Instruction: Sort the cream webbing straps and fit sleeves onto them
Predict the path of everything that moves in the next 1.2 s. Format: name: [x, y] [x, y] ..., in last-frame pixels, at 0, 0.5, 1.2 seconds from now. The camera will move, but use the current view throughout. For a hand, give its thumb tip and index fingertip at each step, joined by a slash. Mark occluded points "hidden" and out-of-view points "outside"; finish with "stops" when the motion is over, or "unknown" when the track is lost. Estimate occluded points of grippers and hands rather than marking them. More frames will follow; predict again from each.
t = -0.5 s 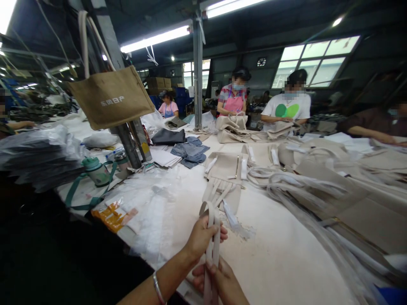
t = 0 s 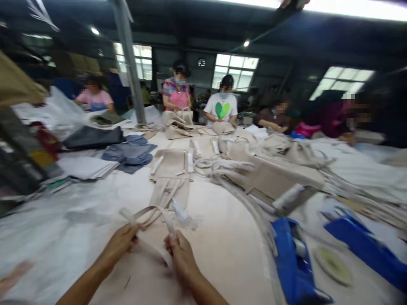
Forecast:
cream webbing strap: [132, 222] [139, 212] [121, 237]
cream webbing strap: [168, 222] [228, 200] [217, 195]
left hand: [148, 225]/[146, 231] [150, 213]/[142, 215] [130, 231]/[133, 237]
right hand: [173, 230]/[168, 240] [233, 215]/[233, 209] [200, 243]/[201, 230]

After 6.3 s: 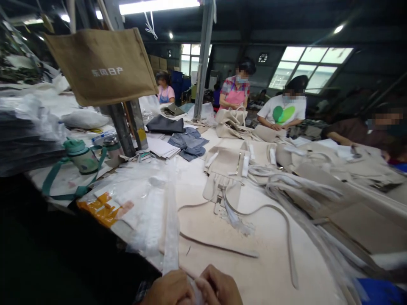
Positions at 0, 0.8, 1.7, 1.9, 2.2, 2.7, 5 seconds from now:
cream webbing strap: [184, 236] [187, 230] [225, 209] [228, 209] [228, 210] [230, 213] [194, 228]
cream webbing strap: [280, 211] [280, 211] [280, 211] [280, 211] [280, 211] [280, 211] [275, 218]
clear plastic sleeve: [172, 229] [180, 254] [181, 269] [184, 271] [184, 270] [185, 271] [190, 276]
left hand: [192, 299]/outside [184, 274]/[186, 281] [179, 284]/[181, 291] [181, 284]/[185, 291] [184, 278]/[186, 274] [191, 279]/[193, 271] [195, 270]/[192, 274]
right hand: [199, 280]/[203, 293] [229, 251]/[228, 257] [235, 242]/[229, 240] [235, 241]/[228, 241] [232, 244]/[226, 246] [235, 246]/[227, 248] [283, 251]/[283, 253]

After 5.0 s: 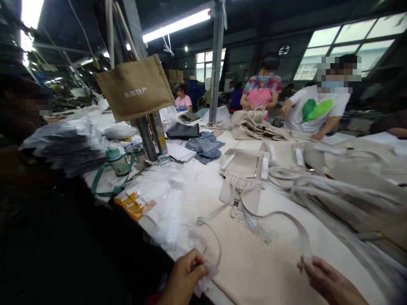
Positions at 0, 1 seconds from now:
cream webbing strap: [296, 224] [288, 264]
left hand: [210, 266]/[207, 270] [207, 272]/[205, 279]
right hand: [308, 261]/[309, 264] [258, 271]/[255, 266]

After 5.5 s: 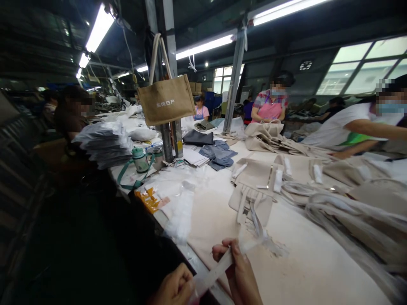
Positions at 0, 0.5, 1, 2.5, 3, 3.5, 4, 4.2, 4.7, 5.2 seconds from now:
cream webbing strap: [219, 268] [228, 243] [231, 228] [242, 199] stops
cream webbing strap: [245, 247] [235, 237] [239, 224] [251, 205] [254, 204] [255, 202] [255, 201] [253, 201] stops
clear plastic sleeve: [200, 286] [212, 260] [222, 239] [237, 209] [242, 208] [245, 210] [245, 213] [244, 214] [244, 212] [245, 208]
right hand: [237, 240]/[227, 244] [232, 234]/[222, 234] [236, 216]/[229, 218] [242, 200]/[240, 205] [252, 201]/[249, 206] [255, 201]/[253, 207] [253, 210]/[250, 211] [258, 206]/[255, 207] [257, 207]/[253, 207] [265, 194]/[261, 195]

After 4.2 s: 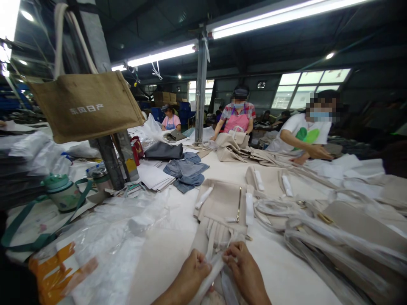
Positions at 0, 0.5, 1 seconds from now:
clear plastic sleeve: [211, 276] [209, 271] [213, 259]
left hand: [211, 261]/[203, 262] [206, 259]/[200, 265] [201, 256]/[197, 265]
right hand: [229, 256]/[225, 257] [228, 257]/[222, 259] [238, 226]/[233, 228]

